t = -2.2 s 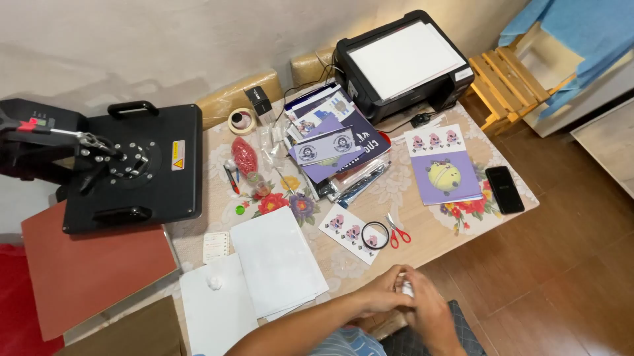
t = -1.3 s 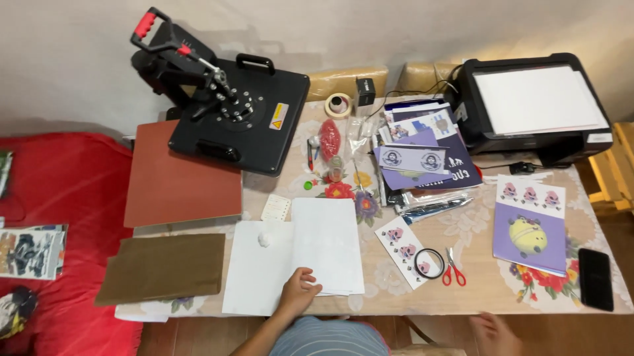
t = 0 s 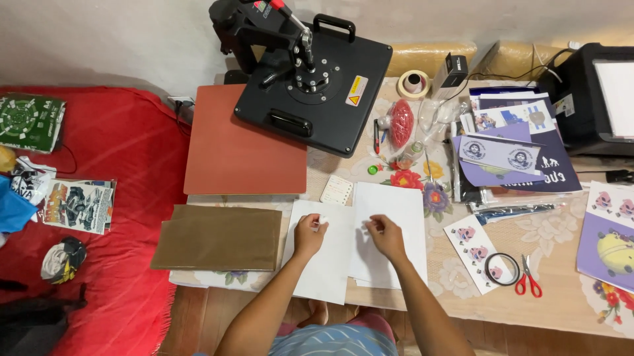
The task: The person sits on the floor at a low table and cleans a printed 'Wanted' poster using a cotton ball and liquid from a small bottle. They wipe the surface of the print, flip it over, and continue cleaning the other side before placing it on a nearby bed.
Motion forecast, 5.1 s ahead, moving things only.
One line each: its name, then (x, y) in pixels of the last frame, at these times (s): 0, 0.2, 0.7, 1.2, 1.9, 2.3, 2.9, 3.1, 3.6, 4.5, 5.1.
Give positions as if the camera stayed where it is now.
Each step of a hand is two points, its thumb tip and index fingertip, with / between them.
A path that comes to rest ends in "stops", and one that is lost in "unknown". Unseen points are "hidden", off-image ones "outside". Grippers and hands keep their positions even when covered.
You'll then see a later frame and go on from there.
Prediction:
white cotton ball: (322, 221) (318, 228) (306, 225) (302, 227) (325, 212) (381, 215) (395, 221) (396, 227) (371, 205) (323, 322) (306, 329)
green bottle cap: (372, 170) (372, 170) (372, 170) (374, 169) (356, 204) (421, 201) (433, 161) (432, 164) (426, 174) (404, 268) (395, 272)
small clear plastic bottle: (409, 155) (409, 155) (409, 155) (409, 155) (409, 155) (409, 155) (409, 155) (414, 152) (401, 175) (375, 284) (375, 283)
left hand: (327, 225)/(322, 219) (322, 231)/(320, 221) (305, 232)/(306, 217) (314, 237)/(325, 229) (327, 220)/(327, 210) (376, 220)/(375, 211) (388, 225)/(386, 218) (390, 231)/(390, 222) (396, 221)/(373, 195) (324, 306)/(337, 304) (314, 304)/(321, 306)
right hand: (366, 225)/(371, 218) (370, 188)/(376, 180) (364, 174)/(384, 160) (366, 170)/(380, 164) (351, 210)/(359, 192) (415, 208)/(420, 191) (410, 166)/(431, 146) (402, 160)/(419, 143) (397, 188)/(408, 163) (355, 293)/(363, 256) (367, 282)/(352, 262)

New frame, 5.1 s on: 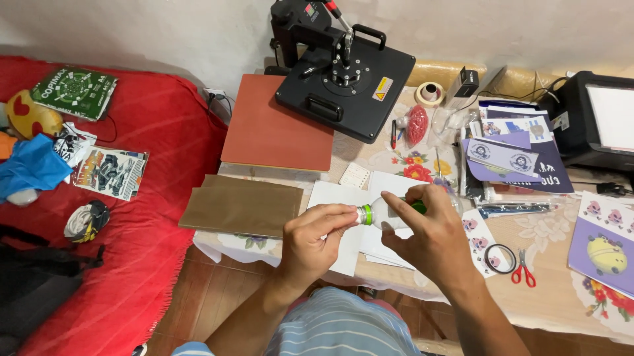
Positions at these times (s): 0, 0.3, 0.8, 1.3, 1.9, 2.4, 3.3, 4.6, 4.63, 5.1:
white cotton ball: (358, 215) (359, 214) (358, 214) (264, 262) (157, 322) (143, 335) (259, 261) (359, 214) stops
green bottle cap: (418, 207) (421, 203) (421, 200) (321, 226) (236, 260) (227, 267) (388, 212) (459, 159) (459, 158) (446, 155)
small clear plastic bottle: (401, 213) (411, 207) (411, 207) (317, 231) (222, 287) (212, 296) (362, 211) (430, 163) stops
left hand: (354, 217)/(361, 217) (355, 215)/(360, 215) (354, 216)/(358, 214) (262, 264)/(262, 262) (153, 329)/(151, 325) (136, 337)/(135, 332) (252, 267)/(251, 265) (357, 220)/(356, 216) (358, 220)/(356, 216) (354, 224)/(353, 219)
right hand: (392, 220)/(384, 195) (399, 216)/(386, 194) (398, 216)/(388, 195) (320, 245)/(290, 228) (210, 315)/(192, 278) (194, 323)/(184, 283) (357, 225)/(362, 196) (455, 161)/(459, 157) (455, 160)/(460, 156) (444, 159)/(446, 150)

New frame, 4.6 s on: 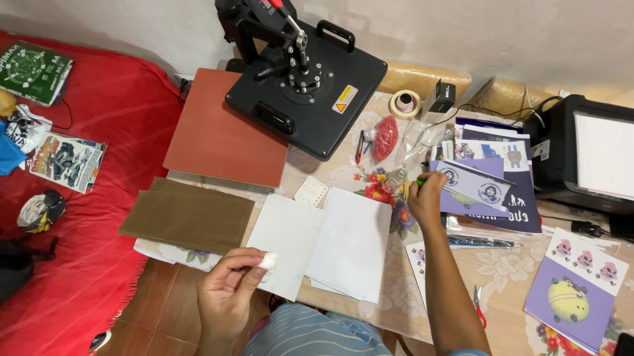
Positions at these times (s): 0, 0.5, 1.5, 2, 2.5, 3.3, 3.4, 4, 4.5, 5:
white cotton ball: (267, 261) (264, 265) (254, 265) (255, 266) (256, 269) (262, 266) (262, 266) (265, 260) stops
green bottle cap: (420, 182) (408, 176) (401, 173) stops
left hand: (264, 268)/(263, 262) (259, 272)/(259, 267) (249, 272)/(249, 265) (250, 271)/(251, 265) (252, 273)/(252, 266) (258, 272)/(258, 265) (258, 271)/(258, 265) (261, 265)/(261, 259) stops
right hand: (417, 183)/(421, 179) (405, 181)/(407, 171) (402, 178)/(397, 167) (393, 177)/(398, 165) (392, 175)/(409, 164) (396, 174)/(399, 174) (398, 175)/(399, 174) (390, 174)/(401, 172) (391, 176)/(404, 172) (391, 175)/(406, 169)

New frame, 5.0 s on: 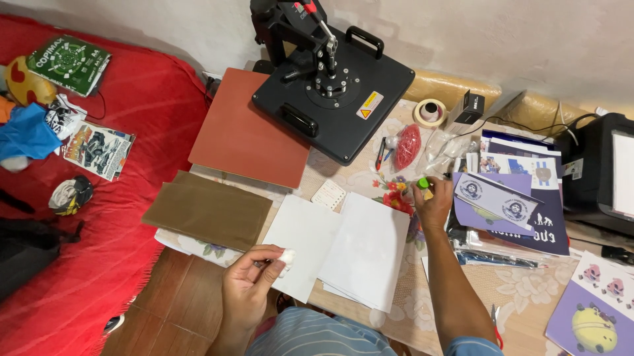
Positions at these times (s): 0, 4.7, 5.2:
white cotton ball: (286, 258) (257, 245) (245, 281)
left hand: (282, 262)/(282, 256) (252, 248)/(252, 244) (241, 283)/(240, 276)

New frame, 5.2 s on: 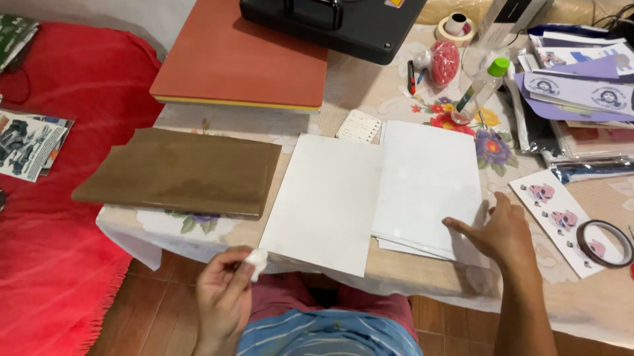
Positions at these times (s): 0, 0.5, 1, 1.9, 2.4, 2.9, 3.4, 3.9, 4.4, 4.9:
white cotton ball: (257, 261) (298, 231) (311, 239) (322, 226) (350, 173) (376, 179) (376, 178) (356, 131) (365, 160) (362, 160)
stack of white sheets: (429, 191) (429, 191) (422, 198) (463, 211) (468, 203) stops
left hand: (250, 265)/(247, 254) (295, 231)/(294, 223) (309, 238)/(309, 233) (319, 229)/(317, 224) (352, 178)/(351, 171) (368, 181)/(377, 174) (368, 181)/(379, 168) (360, 134)/(364, 120) (363, 172)/(364, 159) (362, 167)/(361, 156)
right hand: (444, 221)/(500, 194) (440, 198)/(491, 195) (376, 145)/(390, 124) (408, 151)/(412, 144) (358, 198)/(368, 163) (362, 205)/(372, 165) (362, 205)/(376, 173) (360, 204)/(372, 158) stops

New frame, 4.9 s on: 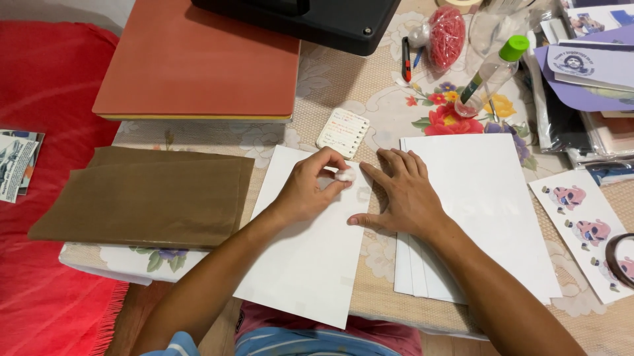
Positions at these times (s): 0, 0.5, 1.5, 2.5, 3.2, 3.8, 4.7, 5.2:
white cotton ball: (346, 176) (336, 170) (343, 169) (364, 188) (365, 189) (366, 193) (356, 175) (344, 182)
left hand: (346, 184)/(344, 171) (344, 182)/(339, 164) (348, 177)/(346, 162) (359, 195)/(361, 194) (359, 195)/(363, 195) (361, 197)/(362, 198) (350, 182)/(354, 180) (340, 184)/(345, 178)
right hand: (347, 224)/(361, 166) (348, 224)/(364, 164) (348, 224)/(364, 165) (350, 224)/(365, 164) (350, 223)/(365, 165) (350, 224)/(364, 164) (350, 224)/(364, 169) (362, 220)/(370, 204)

